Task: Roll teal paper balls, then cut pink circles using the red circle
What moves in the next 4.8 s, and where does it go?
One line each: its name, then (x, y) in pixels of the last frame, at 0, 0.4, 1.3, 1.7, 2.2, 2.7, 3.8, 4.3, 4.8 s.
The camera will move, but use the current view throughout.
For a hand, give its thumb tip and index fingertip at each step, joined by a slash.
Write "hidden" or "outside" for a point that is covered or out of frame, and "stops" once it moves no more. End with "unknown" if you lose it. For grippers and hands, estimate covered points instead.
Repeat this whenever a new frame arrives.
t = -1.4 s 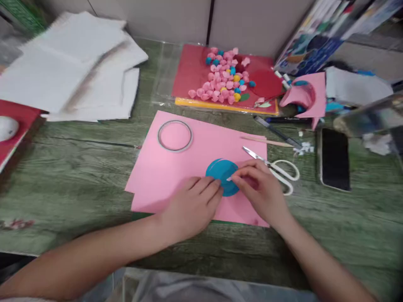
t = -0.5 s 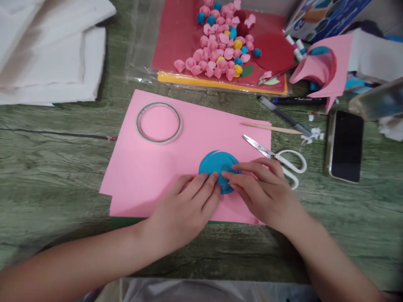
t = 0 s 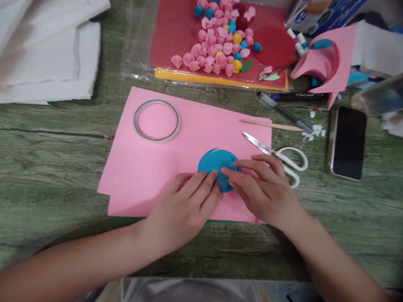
left hand: (210, 204)/(218, 186) (210, 205)/(218, 186) (207, 202)/(217, 186) (200, 192)/(213, 181) (199, 193)/(216, 182) (200, 193)/(216, 182) (204, 191)/(221, 177) (202, 190)/(221, 180) (204, 193)/(217, 185)
right hand: (234, 183)/(224, 179) (233, 183)/(222, 179) (232, 181)/(223, 176) (233, 182)/(226, 180) (230, 172)/(226, 172) (228, 171)/(226, 173) (245, 182)/(230, 171) (235, 175)/(222, 172) (228, 185)/(217, 181)

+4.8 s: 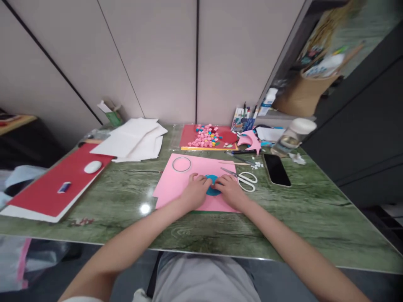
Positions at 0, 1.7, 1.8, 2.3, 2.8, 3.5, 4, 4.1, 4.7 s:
teal paper spiral: (212, 185) (212, 185) (212, 185) (210, 186) (210, 185) (218, 194) (213, 189) (213, 189) (210, 187)
right hand: (217, 189)/(212, 188) (224, 181)/(217, 180) (223, 181)/(217, 181) (223, 183)/(217, 182) (223, 184)/(216, 180) (229, 177)/(219, 176) (218, 190)/(215, 180) (218, 192)/(214, 180) (234, 182)/(231, 173)

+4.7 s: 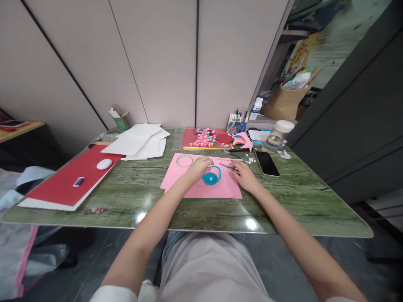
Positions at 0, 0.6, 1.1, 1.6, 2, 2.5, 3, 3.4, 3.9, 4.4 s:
teal paper spiral: (211, 176) (210, 177) (210, 177) (210, 177) (214, 178) (221, 188) (222, 195) stops
stack of pink paper sheets: (201, 175) (201, 175) (201, 175) (203, 176) (205, 177) (212, 185) (211, 191) stops
white-handled scissors: (234, 169) (249, 172) (257, 174) stops
thin tape roll: (184, 161) (184, 161) (184, 161) (184, 161) (185, 165) (192, 171) (191, 176) stops
small white piece of tape: (210, 179) (212, 178) (212, 178) (212, 178) (215, 178) (222, 188) (222, 196) stops
left hand: (210, 169)/(212, 165) (174, 178)/(173, 171) (169, 178)/(169, 174) (170, 180)/(171, 177) (170, 185)/(172, 183) (174, 192)/(176, 191) (173, 197)/(176, 198) (177, 182)/(179, 181) (214, 189)/(212, 186) (215, 187)/(213, 183)
right hand: (231, 173)/(229, 166) (254, 176)/(255, 175) (243, 179)/(241, 173) (243, 179)/(242, 174) (238, 181)/(235, 173) (250, 195)/(245, 186) (250, 205)/(245, 194) (253, 196)/(247, 188) (220, 185)/(219, 183) (218, 183)/(218, 184)

